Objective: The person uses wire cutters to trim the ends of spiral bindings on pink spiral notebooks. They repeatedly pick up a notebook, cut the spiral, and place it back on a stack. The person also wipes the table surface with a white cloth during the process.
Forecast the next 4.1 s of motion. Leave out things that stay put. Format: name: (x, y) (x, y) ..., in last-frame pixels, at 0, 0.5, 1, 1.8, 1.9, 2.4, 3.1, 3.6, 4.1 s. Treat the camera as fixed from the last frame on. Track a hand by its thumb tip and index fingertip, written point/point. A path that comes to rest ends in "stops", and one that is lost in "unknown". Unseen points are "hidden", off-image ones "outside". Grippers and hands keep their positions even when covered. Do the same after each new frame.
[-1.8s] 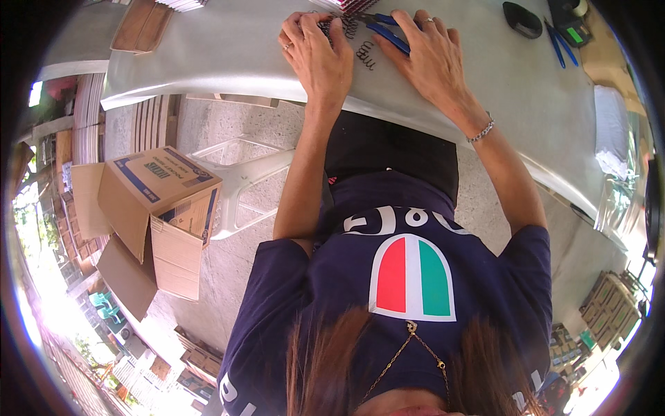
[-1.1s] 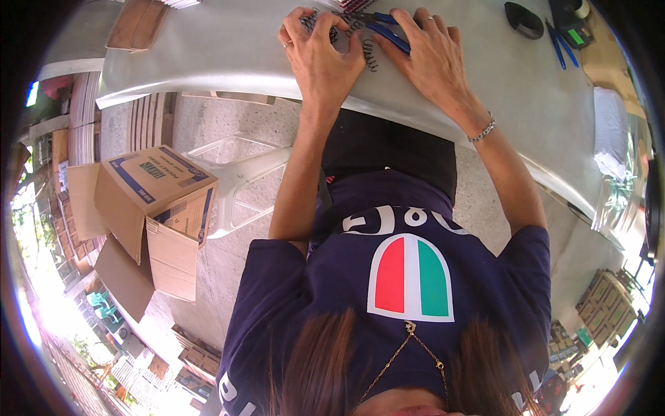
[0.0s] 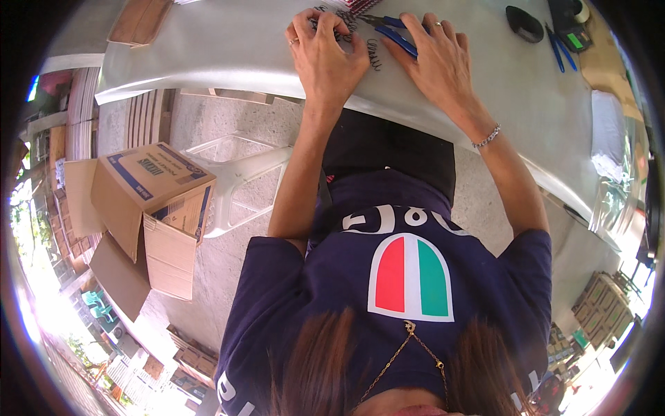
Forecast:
blue-handled wire cutters: (389, 29) (385, 27) (468, 30) (468, 30) (468, 30) (468, 30) (474, 12) hidden hidden
bunch of black spiral wire offcuts: (337, 25) (338, 25) (372, 42) (437, 33) (466, 27) hidden hidden hidden hidden
left hand: (353, 37)/(343, 30) (355, 30)/outside (377, 41)/(356, 21) (356, 18)/(341, 5) (341, 27)/(329, 14) (334, 48)/(300, 26) unknown
right hand: (387, 40)/(404, 20) (383, 39)/(400, 26) (382, 100)/(397, 24) (416, 33)/(418, 23) (455, 4)/(449, 8) unknown

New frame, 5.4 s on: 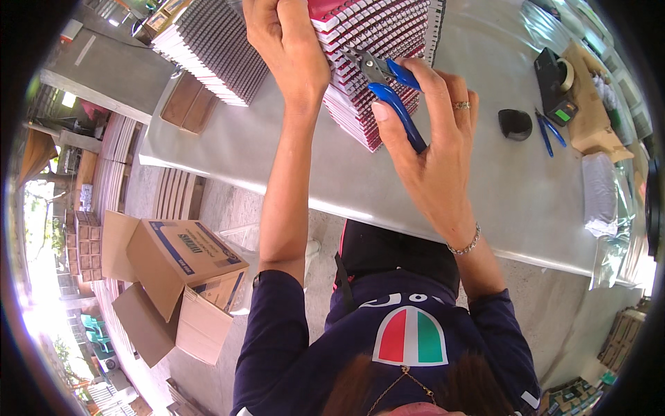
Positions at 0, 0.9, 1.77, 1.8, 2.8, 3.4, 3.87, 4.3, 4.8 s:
blue-handled wire cutters: (387, 85) (367, 102) (382, 95) (381, 96) (370, 117) (372, 117) (366, 129) (375, 117) (383, 122)
right hand: (377, 110)/(405, 68) (365, 113)/(390, 81) (366, 116)/(390, 83) (366, 120)/(397, 80) (382, 104)/(361, 133) (376, 123)/(368, 120) (364, 135)/(381, 109) (368, 134)/(392, 104) (372, 142)/(397, 107)

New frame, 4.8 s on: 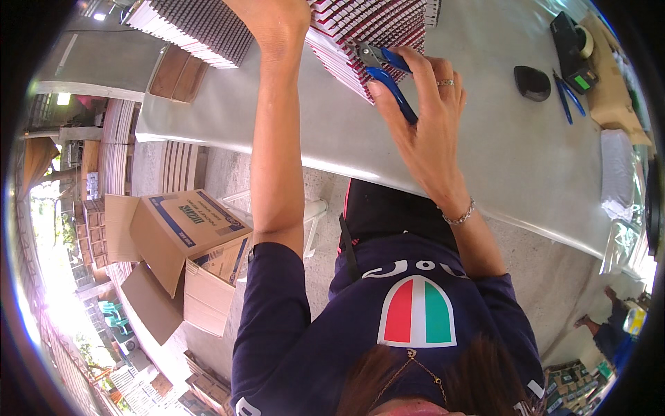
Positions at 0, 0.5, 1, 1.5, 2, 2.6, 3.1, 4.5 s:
blue-handled wire cutters: (383, 71) (374, 63) (385, 69) (376, 69) (388, 74) (369, 74) (380, 75) (380, 85)
right hand: (369, 93)/(398, 53) (360, 80)/(387, 47) (370, 88)/(395, 53) (361, 87)/(389, 54) (374, 95)/(402, 59) (362, 95)/(382, 64) (370, 93)/(398, 62) (378, 101)/(379, 97)

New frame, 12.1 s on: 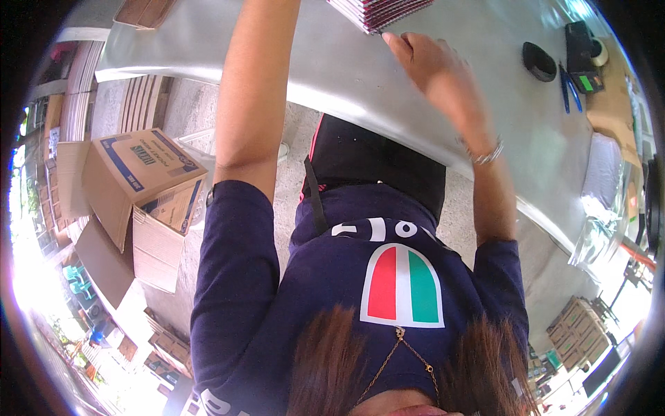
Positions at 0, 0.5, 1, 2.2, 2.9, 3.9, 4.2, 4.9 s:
blue-handled wire cutters: hidden (400, 48) hidden (520, 59) stops
stack of pink spiral notebooks: (376, 11) (376, 11) (376, 11) outside outside outside stops
right hand: (384, 48)/(409, 51) (392, 57)/(411, 42) (387, 34)/(415, 45) outside outside (465, 0)/(437, 1) (455, 4)/(437, 4) (448, 12)/(441, 4)

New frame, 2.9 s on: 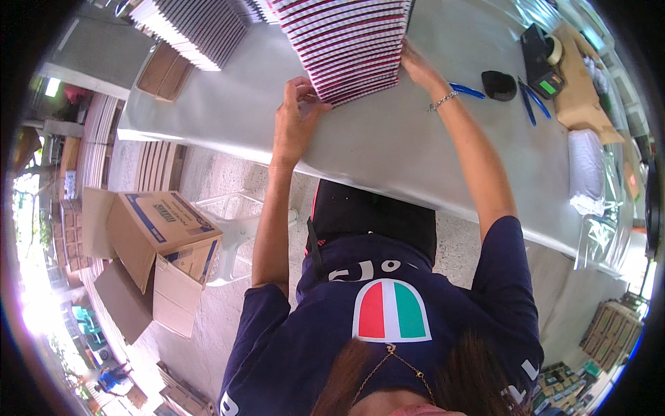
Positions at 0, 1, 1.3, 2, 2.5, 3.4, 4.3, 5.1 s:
blue-handled wire cutters: (462, 92) (462, 92) (462, 92) (462, 92) (462, 92) (462, 92) (457, 89) outside
stack of pink spiral notebooks: (348, 44) (356, 54) (359, 55) (359, 54) (363, 46) (314, 26) (314, 3) (314, 3)
left hand: (327, 104)/(309, 79) (309, 89)/(309, 83) (312, 89)/(311, 84) (312, 90)/(311, 84) (325, 89)/(311, 71) (289, 45)/(292, 31) (228, 29)/(243, 23) outside
right hand: (389, 46)/(384, 24) (414, 55)/(397, 61) (407, 61)/(397, 64) (403, 70)/(400, 62) (402, 82)/(403, 77) (327, 126)/(341, 100) (447, 98)/(456, 80) (377, 4)/outside

